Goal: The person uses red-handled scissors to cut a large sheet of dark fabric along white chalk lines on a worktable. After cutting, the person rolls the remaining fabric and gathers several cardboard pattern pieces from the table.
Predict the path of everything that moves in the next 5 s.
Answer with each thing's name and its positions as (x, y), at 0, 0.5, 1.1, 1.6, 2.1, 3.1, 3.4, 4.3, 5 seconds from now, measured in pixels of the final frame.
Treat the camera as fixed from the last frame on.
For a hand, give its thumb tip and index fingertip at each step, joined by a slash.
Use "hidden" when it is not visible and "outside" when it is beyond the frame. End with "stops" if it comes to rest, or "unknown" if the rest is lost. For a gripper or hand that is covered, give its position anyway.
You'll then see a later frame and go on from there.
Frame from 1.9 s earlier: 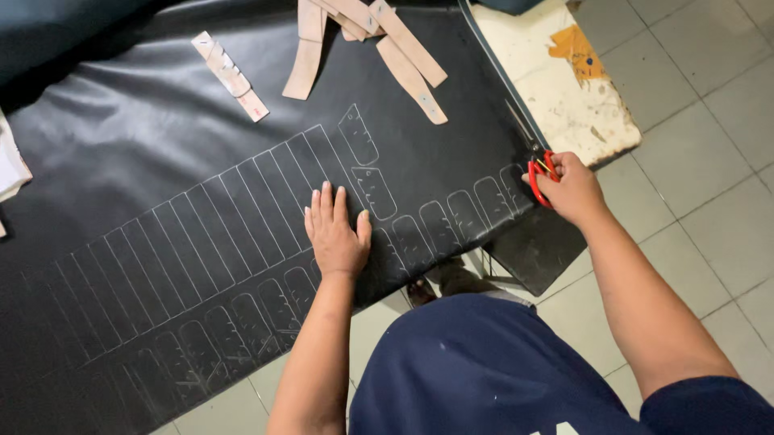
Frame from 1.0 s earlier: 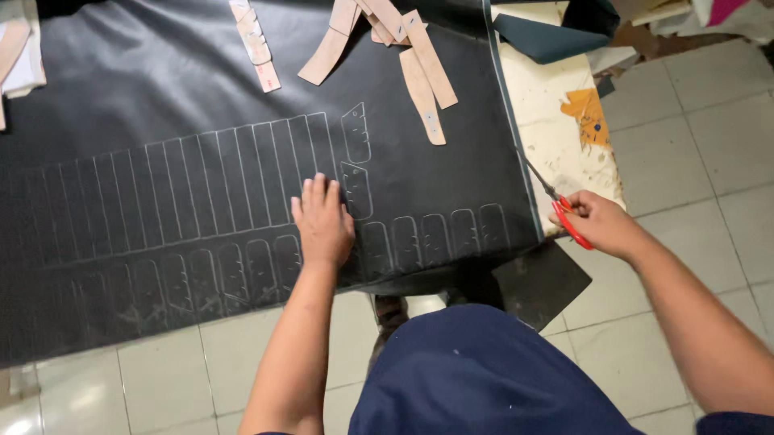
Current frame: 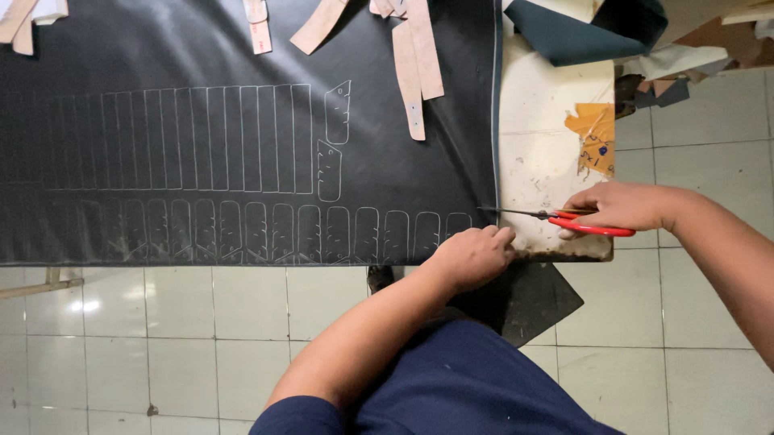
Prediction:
red-handled scissors: (558, 217) (548, 213) (544, 218) (520, 220) (494, 217) (446, 201) (436, 201) (430, 189) (421, 187)
large black chalk-marked fabric sheet: (212, 97) (207, 93) (169, 94) (149, 97) (162, 98) (191, 97) (198, 94) (190, 94) (184, 96)
thin gold marking pen: (576, 211) hidden hidden hidden hidden hidden (447, 192) hidden hidden
left hand: (513, 255)/(505, 239) (514, 254)/(508, 239) (511, 271)/(508, 262) (510, 280)/(503, 272) (496, 280)/(502, 274) (494, 276)/(498, 269) (490, 274)/(500, 270) (504, 277)/(505, 271) (450, 294)/(443, 283)
right hand: (562, 237)/(569, 219) (552, 219)/(561, 213) (548, 236)/(557, 222) (526, 234)/(542, 230) (496, 224)/(505, 220) (443, 213)/(459, 215) (433, 216)/(447, 211) (427, 201)/(457, 203) (420, 195)/(437, 196)

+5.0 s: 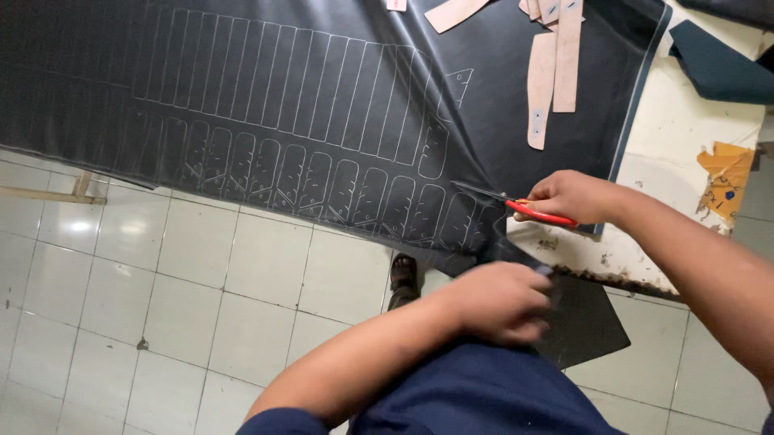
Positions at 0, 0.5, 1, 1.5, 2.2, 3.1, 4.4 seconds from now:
red-handled scissors: (512, 203) (513, 215) (482, 227) (466, 229) (463, 220) (459, 194) (466, 153)
left hand: (536, 331)/(527, 316) (402, 253)/(381, 219) (438, 270)/(451, 262) (386, 214)/(395, 209) (421, 219)/(437, 206) (395, 226)/(416, 225) (368, 229)/(387, 234)
right hand: (512, 212)/(524, 216) (511, 229)/(526, 233) (487, 229)/(472, 249) (468, 236)/(452, 250) (460, 228)/(445, 245) (458, 204)/(442, 220) (463, 157)/(450, 175)

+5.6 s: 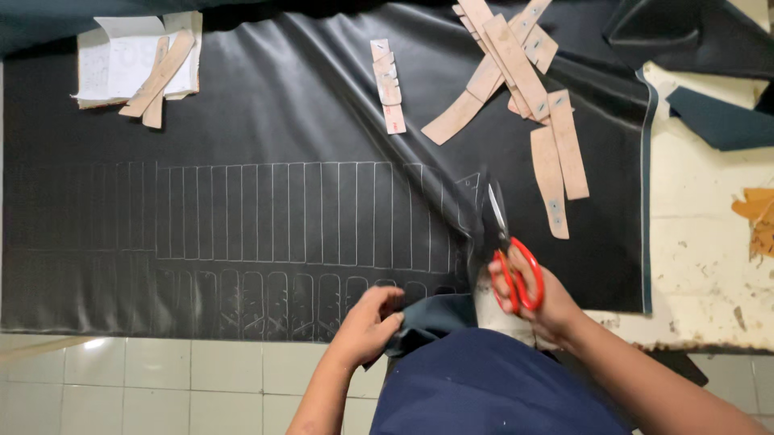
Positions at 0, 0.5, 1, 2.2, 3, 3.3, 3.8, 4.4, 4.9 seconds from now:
red-handled scissors: (507, 244) (458, 237) (467, 235) (539, 203) (539, 190) (534, 180) (534, 179) (565, 184) (626, 105)
thin gold marking pen: hidden (505, 237) (570, 106) stops
left hand: (400, 315)/(400, 294) (451, 208)/(470, 212) (459, 214)/(476, 217) (467, 207)/(456, 203) (479, 193)/(472, 196) (477, 196)/(469, 197) (480, 196)/(472, 199) (483, 196)/(475, 197) (494, 188)/(486, 186)
right hand: (519, 254)/(496, 270) (508, 262)/(511, 244) (538, 196)/(538, 187) (540, 201)/(547, 230) (543, 186)/(547, 212) (538, 184)/(541, 201) (542, 185)/(554, 189) (577, 208)/(580, 187) (600, 127)/(650, 110)

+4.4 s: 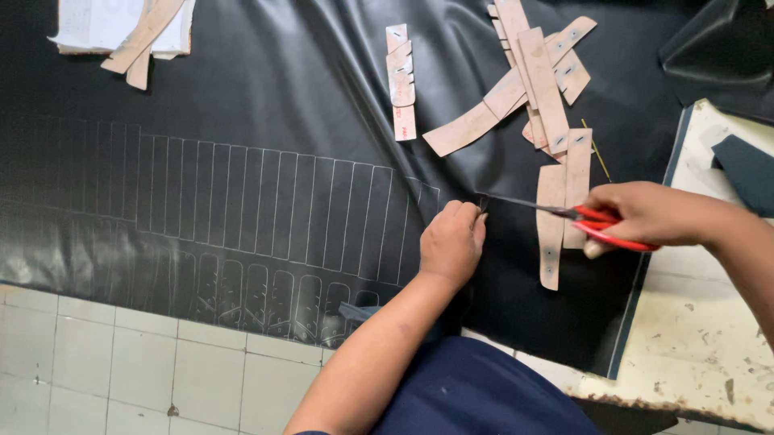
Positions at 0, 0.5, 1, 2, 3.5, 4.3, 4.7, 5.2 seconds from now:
red-handled scissors: (576, 215) (662, 138) (705, 106) (548, 195) (518, 186) (493, 181) (483, 180) (467, 176)
large black chalk-marked fabric sheet: (300, 156) (302, 155) (301, 157) (301, 155) (297, 156) (275, 154) (273, 153) (269, 153)
left hand: (485, 218)/(476, 218) (498, 213)/(489, 209) (505, 211)/(501, 199) (505, 213)/(499, 213) (504, 213)/(499, 213) (504, 220)/(501, 213) (503, 222)/(500, 217) (501, 224)/(498, 221)
right hand: (584, 244)/(592, 219) (628, 157)/(688, 148) (672, 126)/(734, 108) (549, 209)/(565, 216) (519, 202)/(540, 201) (490, 193)/(514, 197) (481, 195)/(502, 197) (461, 191)/(484, 196)

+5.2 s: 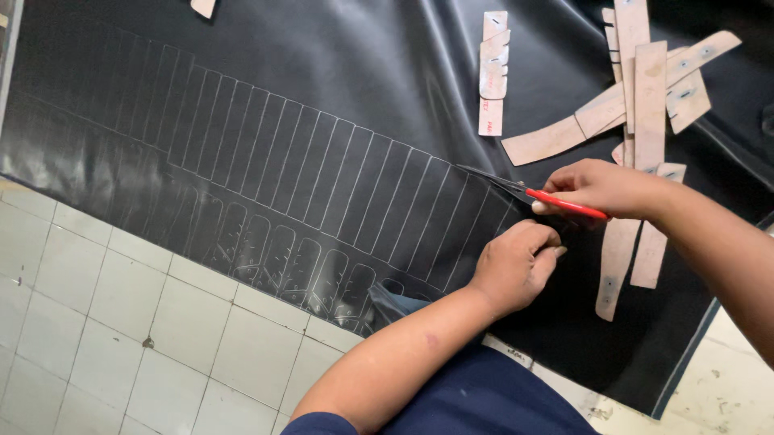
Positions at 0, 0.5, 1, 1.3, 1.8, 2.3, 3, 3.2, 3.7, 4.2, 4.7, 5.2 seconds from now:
red-handled scissors: (532, 192) (509, 183) (484, 172) (458, 163) (443, 156) (449, 155) (466, 162) (471, 163) (465, 182) (457, 177) (451, 169) (424, 155)
large black chalk-marked fabric sheet: (339, 120) (337, 120) (337, 121) (334, 121) (317, 116) (316, 116) (307, 110) (302, 108) (304, 110) (303, 111) (298, 109) (291, 106)
left hand: (559, 250)/(556, 246) (561, 259)/(557, 254) (559, 267)/(555, 262) (558, 271)/(555, 265) (552, 277)/(552, 268) (342, 274)/(329, 258) (375, 261)/(378, 246) (414, 227)/(437, 194) (435, 218)/(438, 215) (433, 225)/(458, 215) (432, 232)/(448, 227) (431, 236)/(443, 233)
right hand: (524, 206)/(541, 216) (503, 199)/(521, 212) (477, 189)/(507, 201) (445, 178)/(474, 189) (427, 172)/(460, 180) (427, 182)/(460, 177) (441, 187)/(473, 181) (455, 181)/(483, 185) (460, 190)/(477, 198) (447, 185)/(476, 195) (441, 175)/(469, 187) (415, 161)/(442, 177)

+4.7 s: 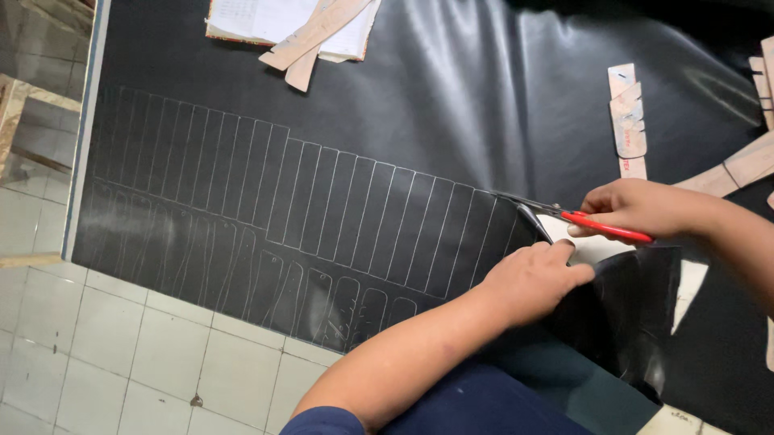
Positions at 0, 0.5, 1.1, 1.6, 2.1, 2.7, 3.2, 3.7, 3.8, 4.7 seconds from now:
red-handled scissors: (566, 215) (539, 204) (493, 187) (456, 178) (446, 172) (457, 173) (443, 174) (409, 164) (408, 164) (359, 153)
large black chalk-marked fabric sheet: (416, 173) (413, 173) (406, 172) (400, 169) (397, 168) (393, 163) (356, 149) (325, 141) (322, 141) (277, 120)
left hand: (563, 286)/(581, 280) (568, 292)/(583, 289) (577, 304)/(588, 302) (581, 312)/(592, 312) (506, 268)/(536, 247) (431, 203)/(434, 201) (417, 225)/(422, 222) (398, 238)/(407, 233) (396, 241)/(404, 235) (386, 267)/(384, 265)
right hand: (564, 225)/(583, 231) (535, 213)/(557, 223) (487, 203)/(515, 211) (448, 191)/(483, 198) (439, 189)/(466, 193) (442, 186)/(472, 190) (433, 190)/(462, 189) (398, 174)/(426, 180) (398, 172)/(425, 179) (348, 165)/(378, 174)

